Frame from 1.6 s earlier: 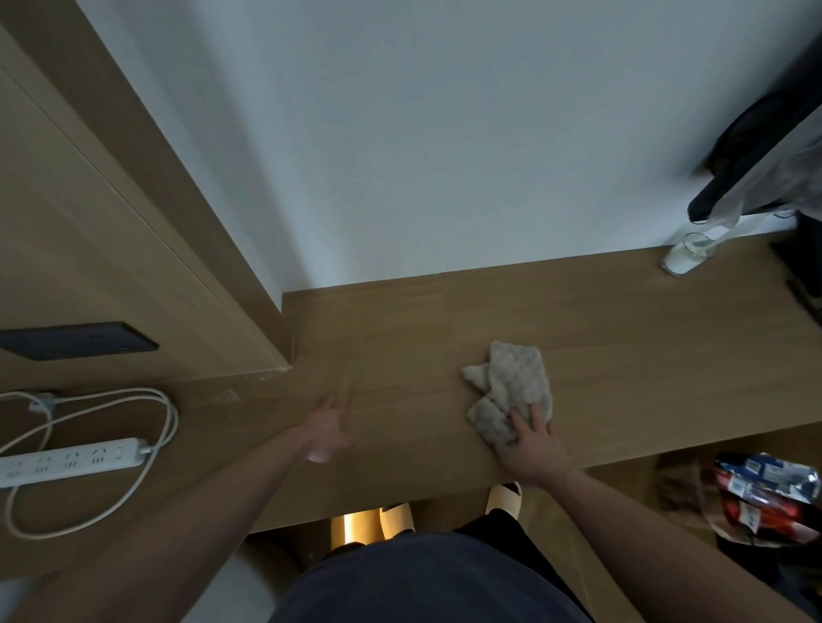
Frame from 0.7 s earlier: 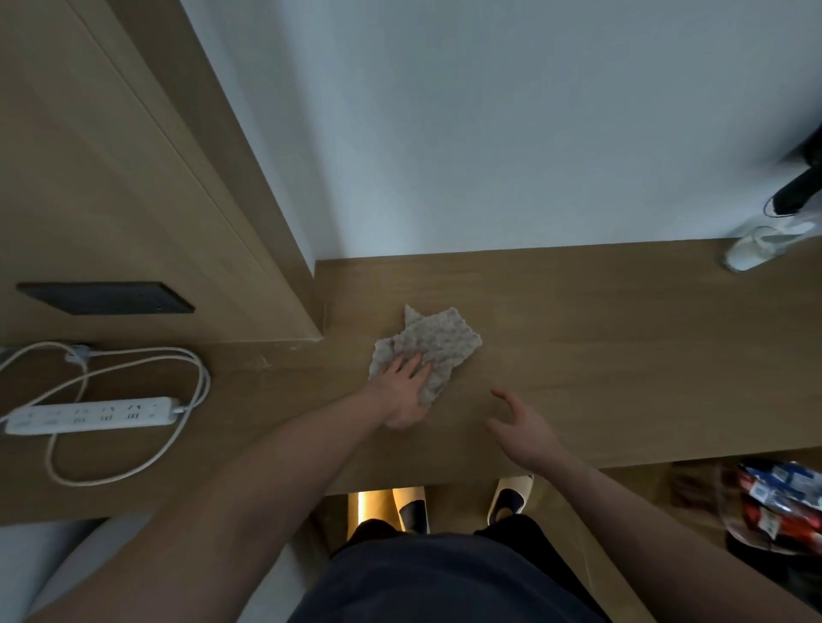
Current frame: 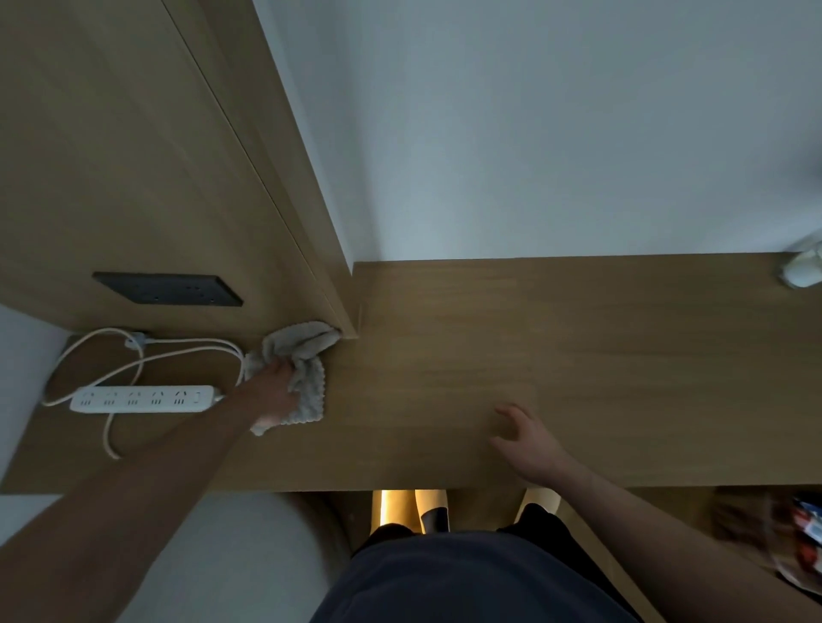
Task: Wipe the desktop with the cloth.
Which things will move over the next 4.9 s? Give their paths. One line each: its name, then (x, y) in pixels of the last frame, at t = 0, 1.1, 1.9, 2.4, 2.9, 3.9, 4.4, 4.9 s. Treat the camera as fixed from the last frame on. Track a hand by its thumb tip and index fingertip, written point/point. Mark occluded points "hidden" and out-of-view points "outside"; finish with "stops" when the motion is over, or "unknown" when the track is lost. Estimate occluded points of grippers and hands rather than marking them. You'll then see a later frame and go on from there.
gray cleaning cloth: (295, 369) (371, 362) (516, 393) (571, 388) (554, 401) outside (687, 390) (775, 324)
left hand: (296, 392)/(289, 361) (378, 374)/(371, 363) (411, 368)/(411, 334) (409, 412)/(386, 336) (416, 405)/(392, 334) (587, 410)/(560, 357) (599, 419)/(570, 364) (586, 395)/(563, 359)
right hand: (492, 437)/(498, 409) (510, 452)/(518, 418) (507, 426)/(531, 379) (549, 411)/(577, 380) (516, 431)/(542, 397) outside (698, 429)/(680, 384) (739, 334)/(760, 316)

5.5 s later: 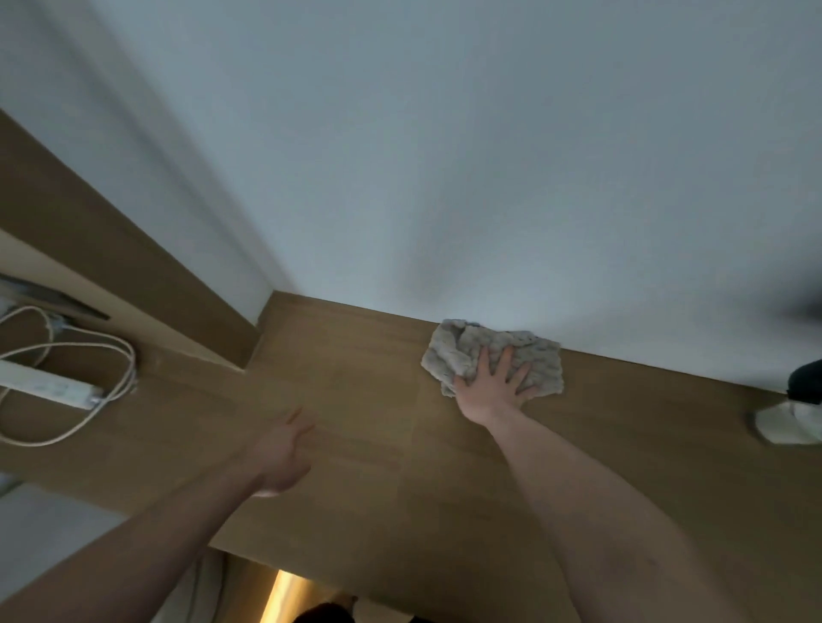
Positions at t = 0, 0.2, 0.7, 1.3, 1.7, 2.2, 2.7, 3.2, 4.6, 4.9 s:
gray cleaning cloth: (491, 360) (405, 338) (307, 363) (542, 514) (366, 451) (277, 443) (300, 459) (414, 525) outside outside
left hand: (307, 458)/(312, 416) (266, 460)/(270, 414) (217, 459)/(223, 402) (272, 465)/(258, 399) (239, 472)/(261, 425) (273, 508)/(298, 460) (331, 517)/(325, 462) (347, 508)/(361, 481) (471, 589)/(477, 507) (476, 592)/(483, 518)
right hand: (456, 371)/(486, 345) (371, 358)/(399, 326) (296, 400)/(310, 363) (488, 543)/(528, 513) (315, 486)/(361, 447) (382, 553)/(413, 500) outside/(455, 589) (378, 581)/(415, 520) outside/(806, 579) outside

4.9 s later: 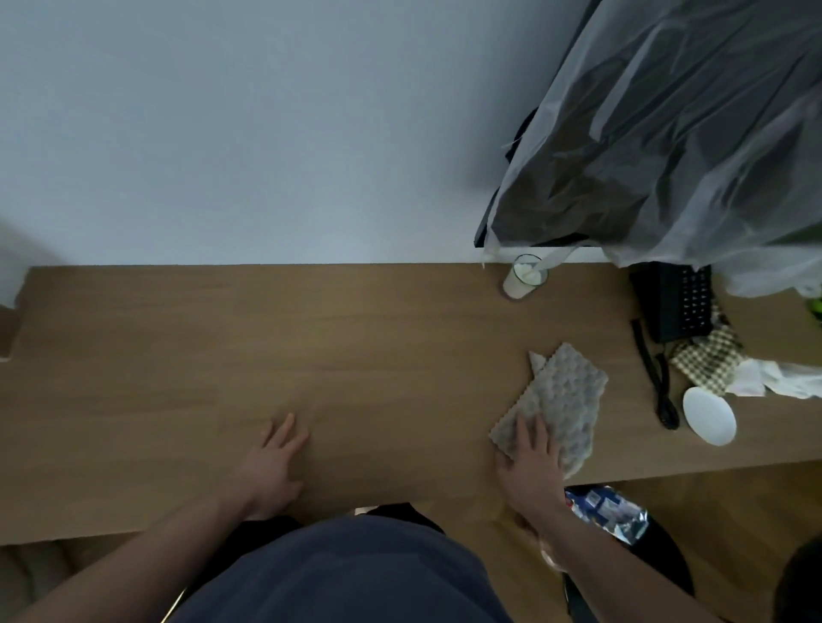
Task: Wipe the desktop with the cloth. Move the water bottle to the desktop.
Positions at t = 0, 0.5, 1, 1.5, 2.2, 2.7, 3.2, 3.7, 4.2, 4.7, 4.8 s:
gray cleaning cloth: (559, 405) (612, 375) (601, 367) stops
left hand: (301, 478)/(304, 420) (299, 514)/(300, 444) (283, 567)/(289, 490) outside/(258, 584) outside outside outside outside outside outside outside
right hand: (499, 448)/(524, 415) (535, 402)/(551, 371) (380, 511)/(402, 453) outside/(379, 559) outside outside outside outside outside outside outside

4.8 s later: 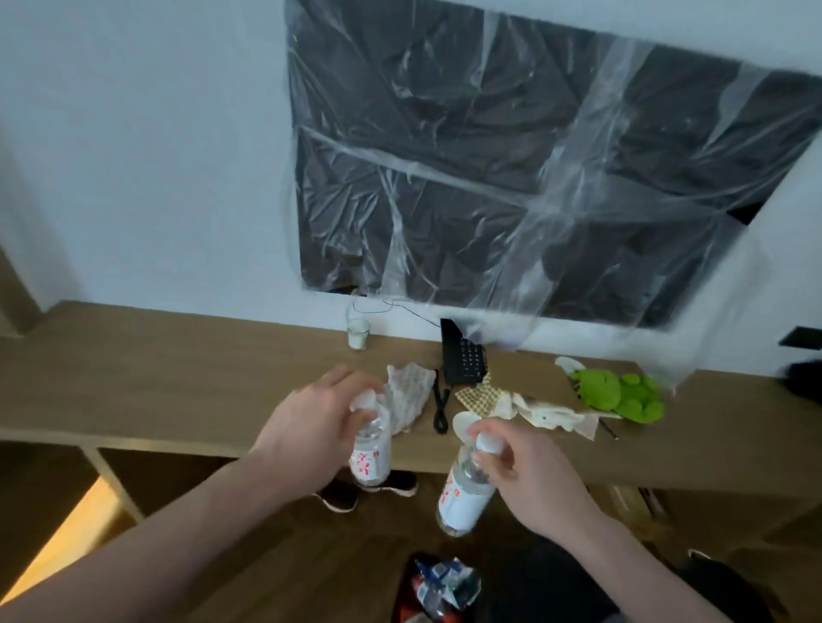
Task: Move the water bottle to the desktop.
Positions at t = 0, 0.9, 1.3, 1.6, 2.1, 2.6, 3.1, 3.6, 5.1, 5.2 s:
white-capped water bottle: (370, 446) (72, 362) (76, 322) (67, 319) (77, 325) (66, 303) (75, 307) (84, 299) (97, 301) (98, 301)
white-capped water bottle: (467, 486) (180, 351) (168, 314) (170, 313) (179, 317) (148, 307) (135, 317) (137, 318) (113, 297) (114, 299)
left hand: (372, 407)/(383, 390) (34, 298)/(40, 279) (46, 265)/(50, 253) (51, 269)/(62, 259) (59, 276)/(62, 273) (46, 267)/(48, 260) (52, 280)/(53, 263) (51, 263)/(57, 253) (66, 274)/(63, 253) (63, 270)/(61, 250)
right hand: (477, 454)/(467, 435) (151, 296)/(150, 285) (152, 278)/(146, 269) (157, 282)/(151, 274) (165, 285)/(160, 278) (131, 277)/(123, 271) (112, 284)/(120, 282) (117, 287)/(119, 281) (70, 263)/(91, 278) (70, 265)/(90, 279)

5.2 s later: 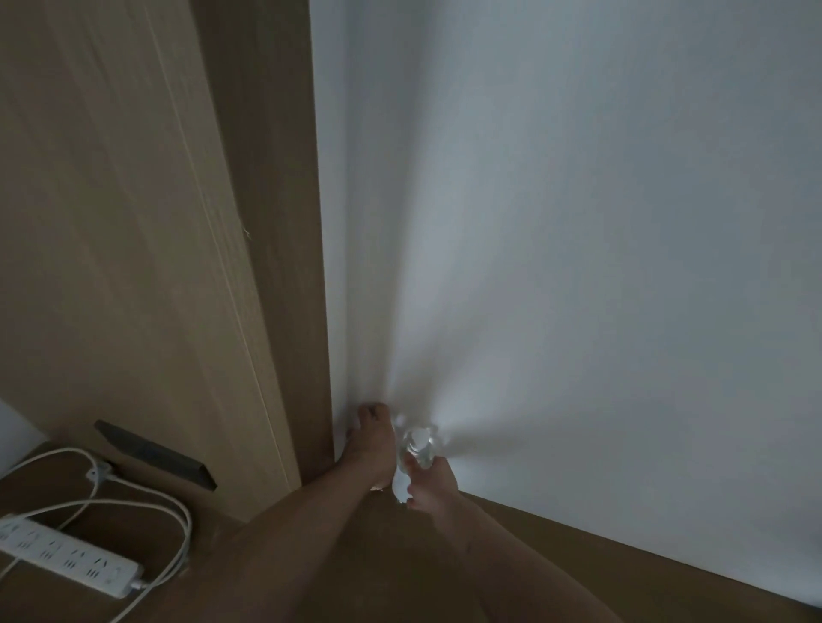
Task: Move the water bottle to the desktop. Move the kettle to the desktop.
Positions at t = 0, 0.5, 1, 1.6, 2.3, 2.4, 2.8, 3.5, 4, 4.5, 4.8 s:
left hand: (382, 451)/(374, 408) (387, 453)/(372, 416) (405, 525)/(408, 469) outside unknown
right hand: (399, 453)/(414, 465) (416, 477)/(416, 472) (465, 571)/(477, 507) outside unknown

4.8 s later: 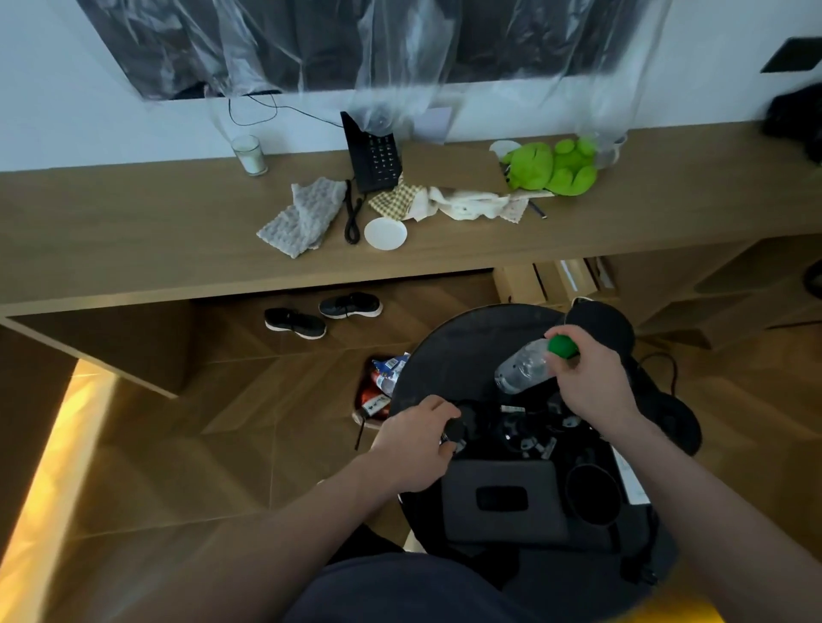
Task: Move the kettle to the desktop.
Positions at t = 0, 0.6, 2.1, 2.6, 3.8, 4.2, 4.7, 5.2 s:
green-capped water bottle: (530, 365) (588, 397) (425, 334) (382, 328) outside outside outside outside
black electric kettle: (596, 331) (596, 331) (578, 354) (578, 340) (123, 257) (71, 234) (46, 193) (18, 165)
left hand: (453, 439)/(458, 409) (466, 449)/(473, 421) (455, 371)/(433, 314) (408, 362)/(384, 308) outside outside outside outside
right hand: (550, 355)/(546, 339) (626, 403)/(626, 374) (605, 378)/(625, 367) (598, 350)/(609, 365) (96, 256)/(114, 263) (33, 215)/(73, 236) (25, 177)/(42, 191) outside

